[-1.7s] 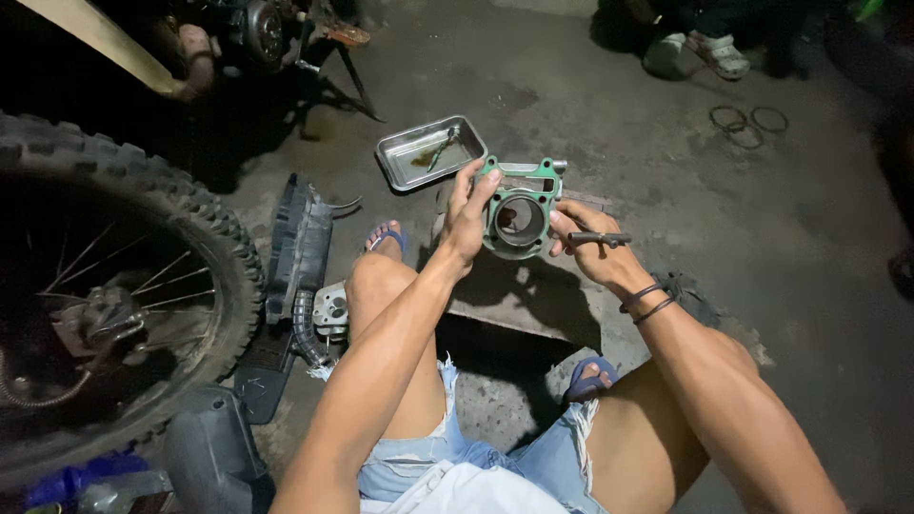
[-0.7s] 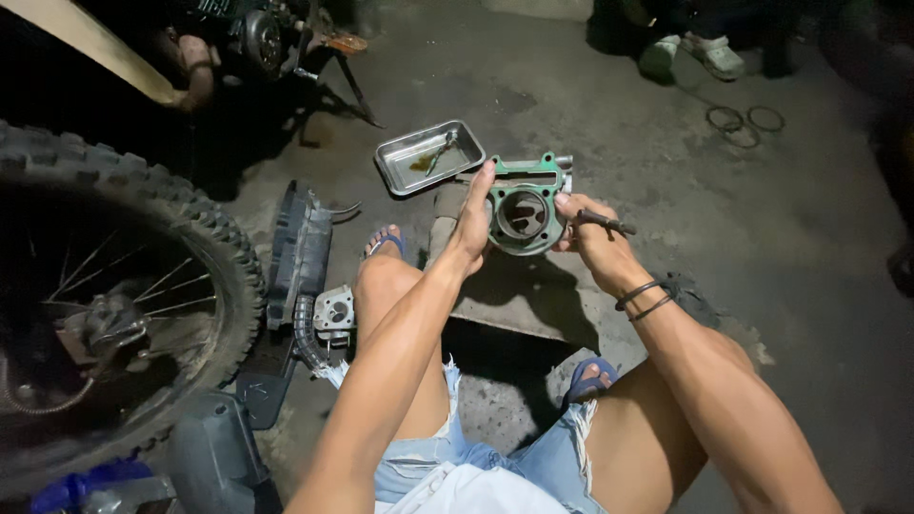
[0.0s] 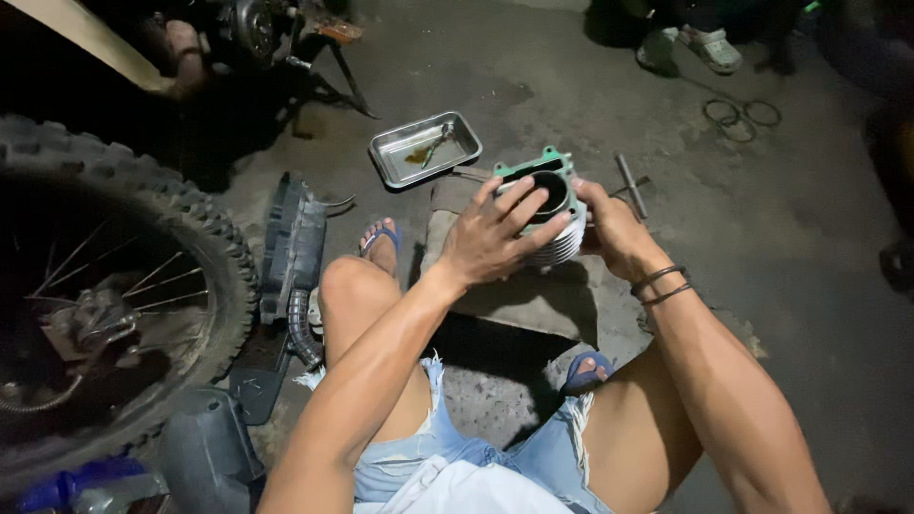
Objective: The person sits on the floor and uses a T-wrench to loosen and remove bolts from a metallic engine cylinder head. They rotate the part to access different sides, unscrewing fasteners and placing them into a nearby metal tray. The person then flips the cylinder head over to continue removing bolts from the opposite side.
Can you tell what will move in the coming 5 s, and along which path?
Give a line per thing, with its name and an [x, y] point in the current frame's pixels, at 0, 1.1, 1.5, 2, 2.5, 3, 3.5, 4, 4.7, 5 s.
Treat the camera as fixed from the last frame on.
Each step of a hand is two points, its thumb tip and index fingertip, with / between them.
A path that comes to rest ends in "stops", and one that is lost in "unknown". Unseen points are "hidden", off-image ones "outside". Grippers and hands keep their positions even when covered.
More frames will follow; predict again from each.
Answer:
finned metal engine cylinder with green gasket: [543, 208] [466, 212] [467, 211] [470, 217] stops
dark metal T-wrench: [617, 193] [575, 234] [567, 254] [561, 264] [557, 262] [554, 263] stops
left hand: [537, 235]/[572, 219] [485, 204]/[437, 164] [488, 204]/[443, 168] [483, 210]/[447, 175] stops
right hand: [571, 183]/[562, 211] [538, 213]/[543, 242] [538, 234]/[536, 241] [530, 242]/[531, 264] [527, 241]/[529, 263] [514, 247]/[518, 268] [512, 247]/[517, 267] [519, 242]/[527, 262] stops

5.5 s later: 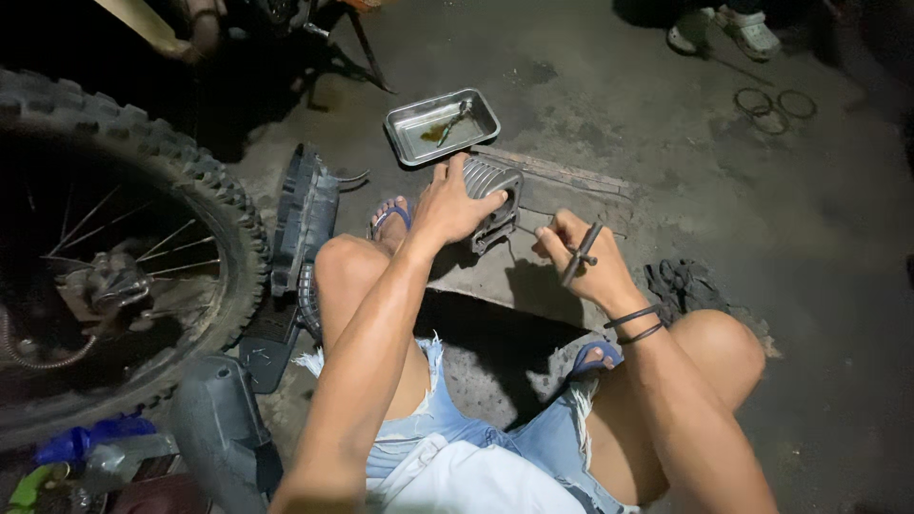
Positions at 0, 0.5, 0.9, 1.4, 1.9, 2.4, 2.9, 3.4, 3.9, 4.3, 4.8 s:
left hand: [509, 198]/[466, 157] [508, 198]/[464, 159] [504, 197]/[463, 158] [506, 198]/[464, 159] [506, 199]/[464, 158] [506, 198]/[465, 159] [506, 196]/[465, 158] [505, 194]/[465, 156] [507, 177]/[466, 148] stops

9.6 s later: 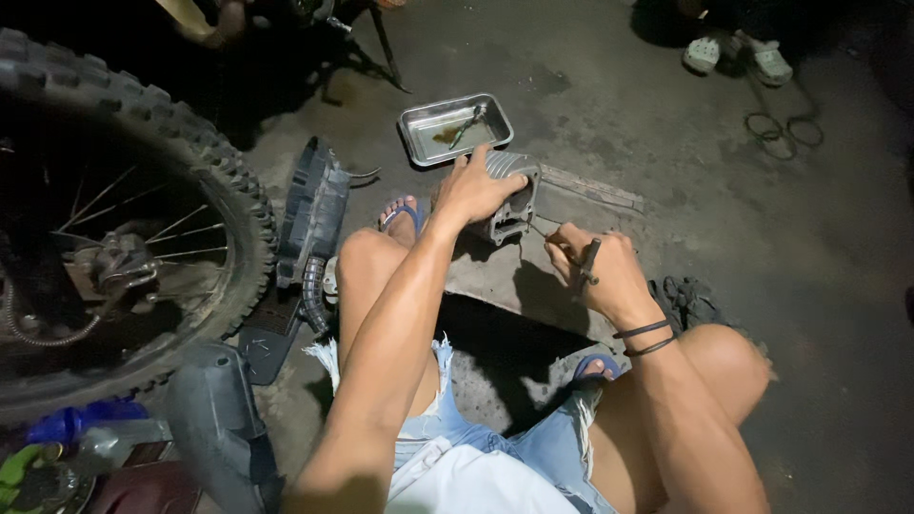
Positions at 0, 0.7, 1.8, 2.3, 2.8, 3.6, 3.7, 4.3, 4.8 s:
dark metal T-wrench: [574, 256] [576, 254] [575, 255] [576, 253] [578, 252] [580, 250] [581, 249] [585, 239] [588, 242]

